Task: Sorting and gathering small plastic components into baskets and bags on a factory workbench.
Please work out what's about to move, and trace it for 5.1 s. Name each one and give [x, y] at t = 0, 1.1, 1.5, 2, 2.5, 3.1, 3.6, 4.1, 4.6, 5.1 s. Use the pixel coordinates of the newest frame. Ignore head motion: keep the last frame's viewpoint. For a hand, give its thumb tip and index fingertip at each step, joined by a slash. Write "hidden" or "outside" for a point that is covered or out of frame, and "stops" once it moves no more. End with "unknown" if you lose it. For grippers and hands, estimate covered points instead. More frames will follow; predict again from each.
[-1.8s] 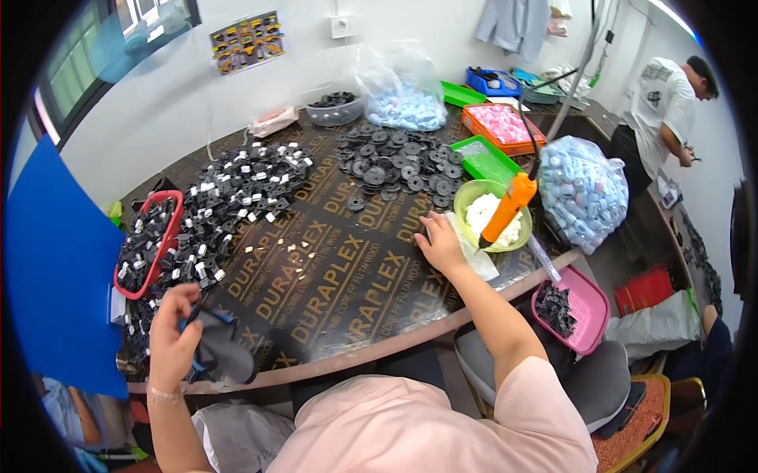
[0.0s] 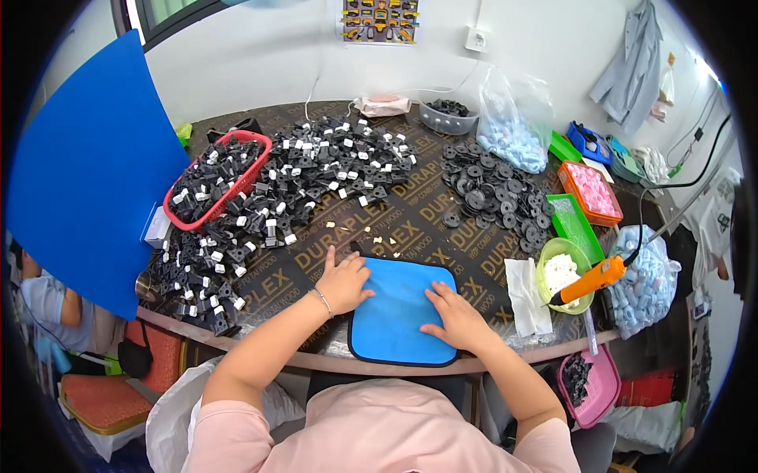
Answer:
left hand: [373, 294]/[367, 274] [407, 330]/[401, 287] [401, 321]/[393, 279] [329, 405]/[338, 390] [337, 391]/[340, 387] [334, 379]/[330, 378] [324, 385]/[323, 368] [338, 377]/[335, 360] [341, 386]/[337, 369] [348, 383]/[345, 365]
right hand: [423, 329]/[430, 290] [413, 340]/[426, 303] [430, 365]/[437, 351] [440, 412]/[443, 400] [431, 419]/[432, 410] [430, 404]/[432, 401] [425, 400]/[427, 398] [429, 404]/[431, 402] [482, 404]/[483, 400] [570, 398]/[570, 395]

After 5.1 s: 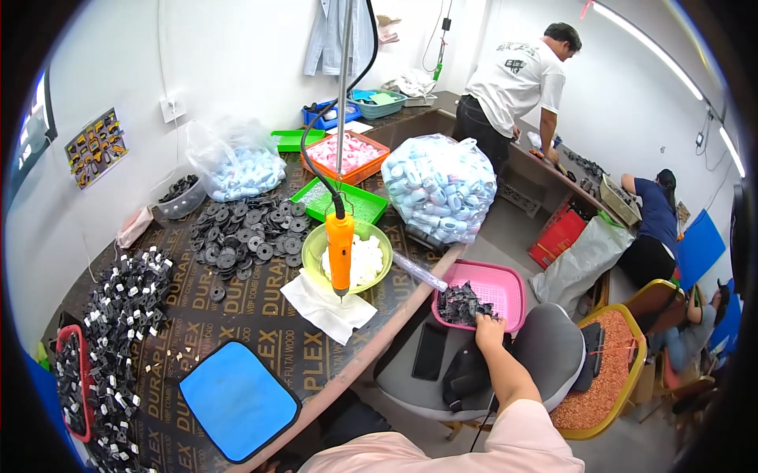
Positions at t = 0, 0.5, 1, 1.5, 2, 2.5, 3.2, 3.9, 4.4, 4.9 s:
pink basket of black parts: [478, 296] [562, 254] [654, 302] [654, 310] [659, 311] [655, 327] [664, 354] [658, 359] [656, 312] [621, 268]
right hand: [483, 323]/[481, 320] [573, 275]/[573, 279] [671, 309]/[670, 309] [671, 320]/[668, 322] [654, 323]/[653, 322] [656, 324]/[653, 328] [676, 350]/[674, 357] [672, 359]/[669, 361] [679, 321]/[685, 311] [658, 264]/[671, 268]

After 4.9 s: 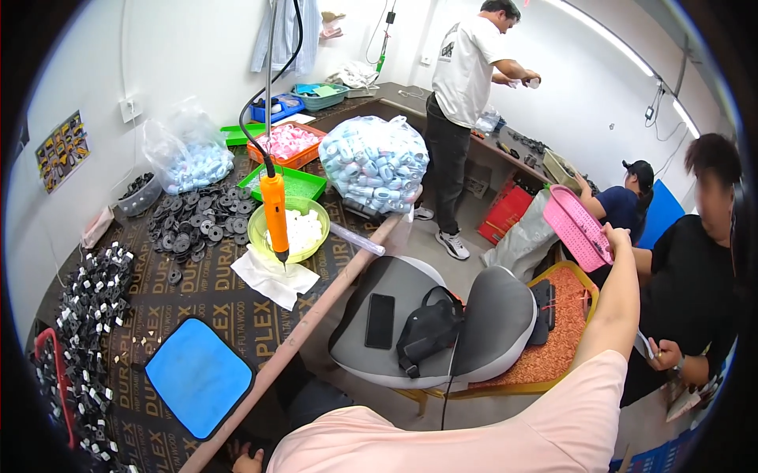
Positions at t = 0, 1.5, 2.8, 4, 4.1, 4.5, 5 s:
pink basket of black parts: [578, 227] [586, 149] [586, 149] hidden hidden hidden hidden
pile of black-and-white plastic clips: [89, 336] [89, 336] [89, 336] [89, 336] [89, 336] [89, 336] [96, 393]
left hand: [266, 446]/[253, 437] [273, 441]/[257, 434] [241, 467]/[254, 467] [369, 432]/outside [379, 434]/outside outside outside/[105, 467]
right hand: [618, 221]/[633, 224] [303, 409]/[300, 387] [310, 404]/[308, 380] [320, 399]/[314, 376] [320, 399]/[314, 376] [321, 397]/[313, 375] [309, 397]/[311, 375]

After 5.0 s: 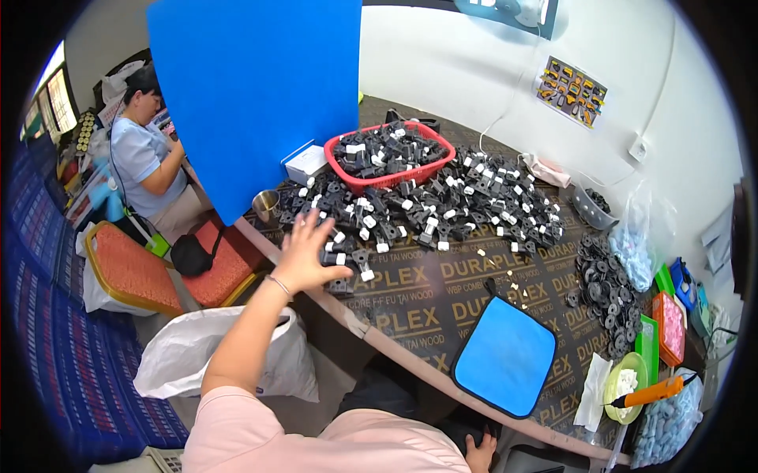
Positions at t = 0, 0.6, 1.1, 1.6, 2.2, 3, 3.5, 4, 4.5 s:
pile of black-and-white plastic clips: [418, 213] [431, 219] [438, 221] [433, 221] [436, 226] [428, 211] [434, 209] [437, 204] [444, 219]
left hand: [348, 279]/[334, 223] [390, 289]/[373, 243] [357, 217]/[340, 195] [345, 227]/[324, 213] [327, 185]/[311, 176] [335, 196]/[333, 195] [406, 242]/[413, 219] [442, 258]/[450, 234] [530, 273]/[541, 246]
right hand: [469, 436]/[486, 431] [463, 431]/[480, 436] [465, 433]/[488, 431] [465, 433]/[489, 428] [463, 433]/[488, 430] [456, 432]/[482, 424] [458, 434]/[486, 425] [521, 416]/[508, 402] [549, 216]/[556, 215]

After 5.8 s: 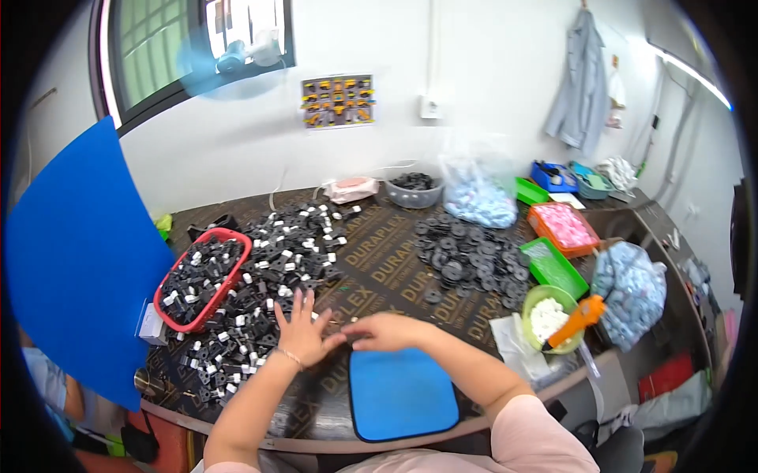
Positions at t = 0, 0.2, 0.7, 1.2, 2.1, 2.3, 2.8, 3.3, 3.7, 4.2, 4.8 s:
left hand: [339, 338]/[326, 312] [389, 394]/[378, 360] [402, 400]/[389, 366] [408, 400]/[396, 366] [321, 416]/[290, 389] [299, 431]/[267, 407] outside outside outside outside outside
right hand: [353, 349]/[342, 333] [396, 393]/[387, 370] [408, 400]/[401, 381] [417, 400]/[411, 384] [413, 393]/[409, 375] stops

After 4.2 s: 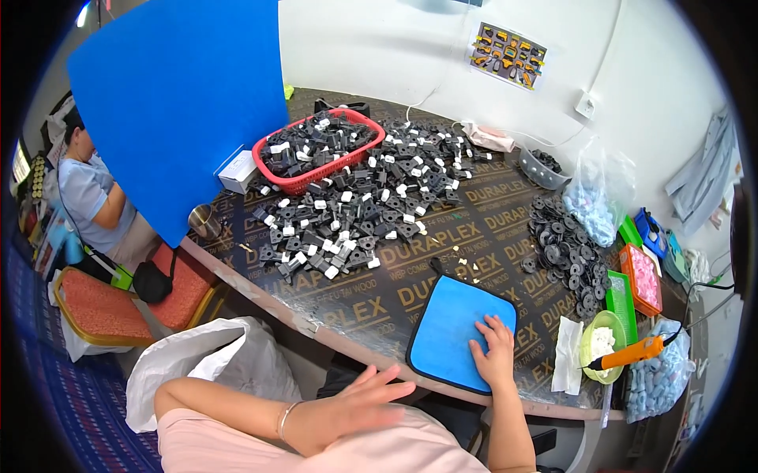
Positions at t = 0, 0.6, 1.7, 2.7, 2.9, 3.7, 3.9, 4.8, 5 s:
left hand: [362, 466]/[404, 414] [283, 457]/[348, 430] [309, 440]/[366, 402] [260, 421]/[281, 429] [284, 404]/[301, 394] [503, 284]/[533, 240] [524, 281]/[548, 234] [556, 266]/[561, 237] [553, 285]/[565, 246]
right hand: [472, 344]/[479, 326] [475, 344]/[480, 326] [476, 344]/[481, 328] [467, 352]/[471, 331] [475, 356]/[478, 336] [550, 286]/[584, 271] [552, 285]/[578, 270] [569, 263]/[579, 256] [571, 268]/[582, 258]

